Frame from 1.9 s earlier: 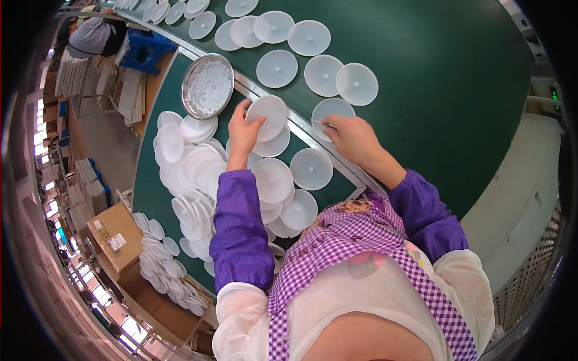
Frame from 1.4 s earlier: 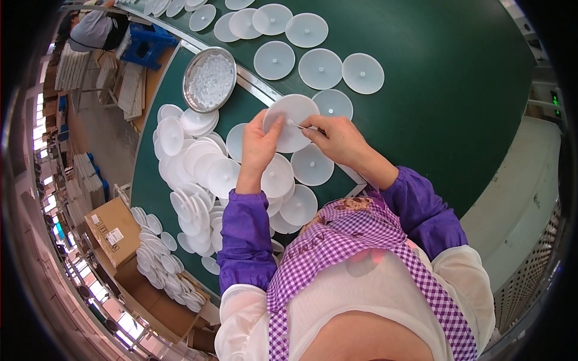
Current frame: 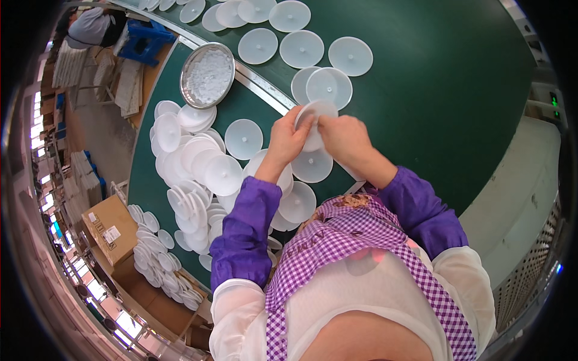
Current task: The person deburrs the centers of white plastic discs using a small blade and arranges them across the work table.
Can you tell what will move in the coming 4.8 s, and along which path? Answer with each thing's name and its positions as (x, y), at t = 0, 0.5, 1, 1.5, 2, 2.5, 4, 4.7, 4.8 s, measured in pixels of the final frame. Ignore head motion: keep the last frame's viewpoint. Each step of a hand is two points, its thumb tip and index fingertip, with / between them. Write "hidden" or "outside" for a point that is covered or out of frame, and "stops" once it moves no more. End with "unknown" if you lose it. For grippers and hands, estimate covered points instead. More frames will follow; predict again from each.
small metal blade: hidden (334, 124) (325, 137) (320, 138) (314, 140) hidden (305, 159) (347, 108) (333, 117)
white plastic disc: (316, 125) (346, 81) stops
white plastic disc: (312, 164) (319, 141) (313, 131) (322, 121) (316, 86) stops
white plastic disc: (269, 171) (269, 171) (269, 171) (269, 171) (282, 145) (303, 151) (315, 55) stops
white plastic disc: hidden hidden hidden hidden hidden (261, 173) (289, 154) (352, 97) (362, 94)
white plastic disc: hidden hidden hidden hidden hidden hidden (293, 127) (296, 138) (303, 141)
left hand: (312, 119)/(310, 109) (306, 139)/(305, 131) (296, 127)/(300, 118) (322, 130)/(317, 117) (272, 135)/(269, 133) (295, 138)/(296, 134) (277, 134)/(277, 135) (290, 123)/(280, 105) (291, 133)/(285, 119)
right hand: (323, 129)/(323, 123) (337, 128)/(336, 123) (324, 142)/(323, 135) (336, 127)/(337, 126) (314, 146)/(312, 138) (310, 156)/(311, 153) (304, 164)/(302, 160) (351, 116)/(352, 105) (341, 123)/(342, 115)

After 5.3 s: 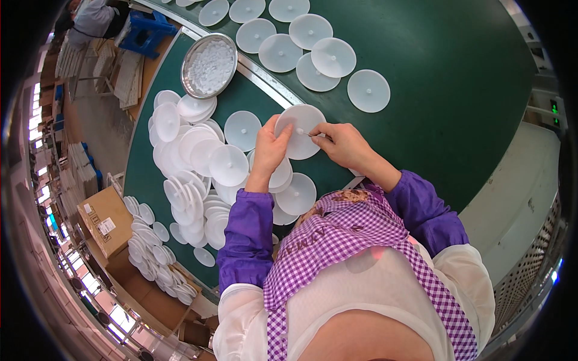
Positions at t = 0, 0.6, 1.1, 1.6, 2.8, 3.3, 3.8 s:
small metal blade: (315, 135) (344, 100) (307, 143) hidden (313, 146) (312, 138) (311, 130)
white plastic disc: (301, 132) (345, 68) (334, 21) stops
white plastic disc: (274, 169) (273, 167) (291, 135) (318, 130) (307, 72) stops
white plastic disc: hidden hidden (285, 173) (285, 173) (301, 141) (338, 93) (330, 28)
white plastic disc: (243, 130) (243, 130) (243, 130) (243, 130) (243, 130) (256, 128) (294, 120)
left hand: (291, 124)/(293, 119) (277, 157)/(281, 141) (283, 123)/(282, 122) (310, 137)/(308, 130) (294, 128)/(295, 125) (252, 126)/(243, 109) (286, 114)/(287, 111)
right hand: (316, 140)/(313, 137) (347, 106)/(350, 99) (306, 148)/(303, 140) (326, 138)/(327, 133) (313, 151)/(313, 147) (348, 119)/(350, 115) (309, 135)/(308, 129)

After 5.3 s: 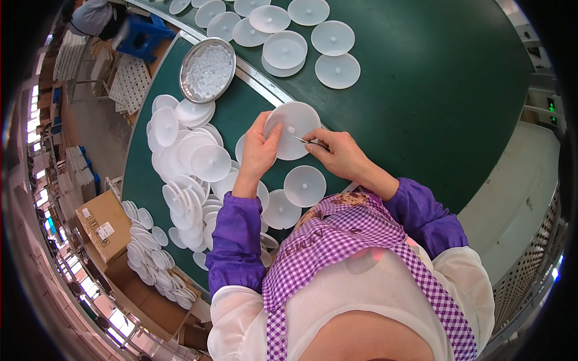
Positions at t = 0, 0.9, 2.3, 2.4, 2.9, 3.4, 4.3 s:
small metal blade: (310, 142) (308, 139) (315, 157) (315, 157) (315, 155) (309, 150) (344, 119)
white plastic disc: (294, 131) (334, 56) stops
white plastic disc: (247, 150) (275, 145) (328, 85) stops
white plastic disc: (304, 186) (304, 186) (299, 157) (299, 156) (299, 154) (296, 147) (348, 99)
left hand: (281, 124)/(282, 117) (269, 142)/(264, 131) (290, 152)/(291, 144) (290, 151)/(291, 141) (288, 147)/(291, 140) (277, 138)/(283, 132) (290, 197)/(293, 190)
right hand: (310, 148)/(307, 142) (311, 144)/(309, 136) (316, 162)/(313, 159) (316, 162)/(312, 158) (316, 160)/(314, 155) (312, 156)/(309, 152) (343, 124)/(344, 117)

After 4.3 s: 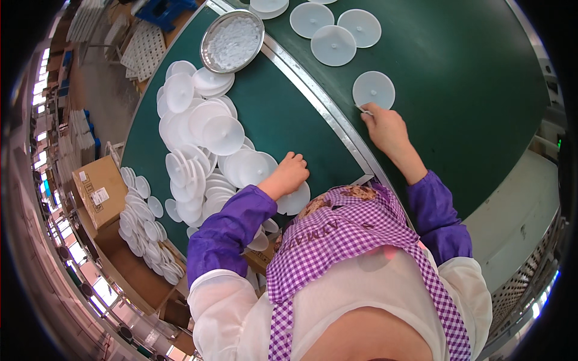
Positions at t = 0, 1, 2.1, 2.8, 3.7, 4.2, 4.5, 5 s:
small metal blade: (365, 111) hidden (341, 146) hidden (327, 131) (350, 113) (363, 102) (322, 126)
white plastic disc: (374, 92) (272, 24) stops
white plastic disc: (293, 197) (319, 142) (337, 76) stops
white plastic disc: (257, 171) (257, 171) (324, 144) (359, 112) (308, 60) stops
white plastic disc: hidden hidden (229, 132) (229, 132) (310, 127) (327, 124) (374, 92) (355, 95)
left hand: (296, 182)/(300, 175) (310, 131)/(307, 117) (315, 134)/(313, 128) (293, 122)/(280, 111) (303, 117)/(302, 110) (330, 121)/(328, 113) (213, 122)/(198, 116) (258, 125)/(248, 122)
right hand: (364, 116)/(365, 110) (323, 146)/(325, 144) (341, 149)/(339, 144) (381, 122)/(383, 120) (326, 135)/(326, 129) (347, 125)/(346, 122) (364, 108)/(366, 103) (322, 132)/(323, 126)

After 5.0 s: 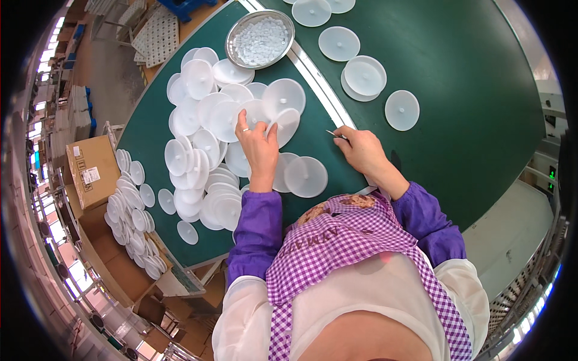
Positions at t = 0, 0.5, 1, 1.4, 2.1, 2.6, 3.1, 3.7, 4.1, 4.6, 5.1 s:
small metal blade: (336, 134) (320, 141) (344, 133) (361, 127) (340, 124) (355, 126) (331, 138) (342, 141) (348, 143) stops
white plastic disc: (284, 127) (305, 135) (361, 131) (312, 40) stops
white plastic disc: (284, 98) (284, 98) (284, 98) (316, 97) (332, 117) (384, 120) (342, 77) stops
white plastic disc: hidden (289, 133) (289, 133) (289, 133) (289, 133) (296, 138) (324, 129) (381, 98) (396, 75) stops
white plastic disc: (306, 177) (306, 177) (306, 177) (306, 177) (306, 177) (306, 177) (306, 177) (306, 177) (332, 136) (335, 137) (373, 114)
left hand: (273, 125)/(263, 120) (293, 130)/(294, 124) (354, 130)/(353, 121) (307, 95)/(301, 84) (323, 110)/(325, 105) (289, 131)/(293, 116) (313, 118)/(311, 115) (347, 154)/(343, 141) (322, 130)/(322, 123) (324, 130)/(326, 122) (343, 158)/(343, 133)
right hand: (336, 140)/(336, 134) (320, 148)/(319, 144) (367, 138)/(366, 135) (361, 132)/(359, 127) (343, 129)/(341, 126) (353, 131)/(352, 124) (330, 143)/(329, 138) (380, 118)/(382, 113) (348, 148)/(345, 143) (343, 150)/(341, 144) (377, 129)/(378, 125)

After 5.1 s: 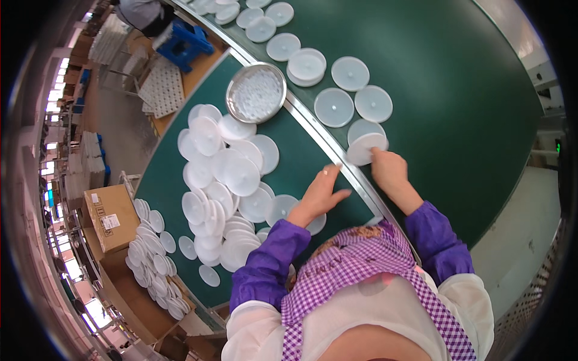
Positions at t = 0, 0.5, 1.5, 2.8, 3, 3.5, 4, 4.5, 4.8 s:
small metal blade: (344, 182) (344, 180) (378, 158) hidden hidden (306, 203) (284, 213) (328, 178) (341, 158)
white plastic disc: (366, 149) (327, 108) stops
white plastic disc: (312, 219) (320, 183) (370, 149) (343, 150) stops
white plastic disc: (283, 211) (283, 211) (287, 214) (346, 188) (349, 172) (353, 135) stops
pile of white plastic discs: (238, 244) (238, 244) (238, 244) (238, 244) (238, 244) (238, 244) (249, 257) (291, 218) (309, 199)
left hand: (346, 194)/(343, 170) (306, 168)/(307, 166) (291, 206)/(292, 191) (342, 177)/(340, 177) (350, 186)/(343, 174) (240, 273)/(243, 269) (245, 248)/(246, 241) (279, 215)/(279, 207) (296, 202)/(293, 193)
right hand: (374, 161)/(374, 157) (343, 185)/(341, 180) (379, 159)/(383, 158) (353, 192)/(353, 191) (362, 168)/(362, 165) (305, 212)/(298, 204) (279, 220)/(273, 212) (320, 184)/(318, 174) (331, 162)/(330, 155)

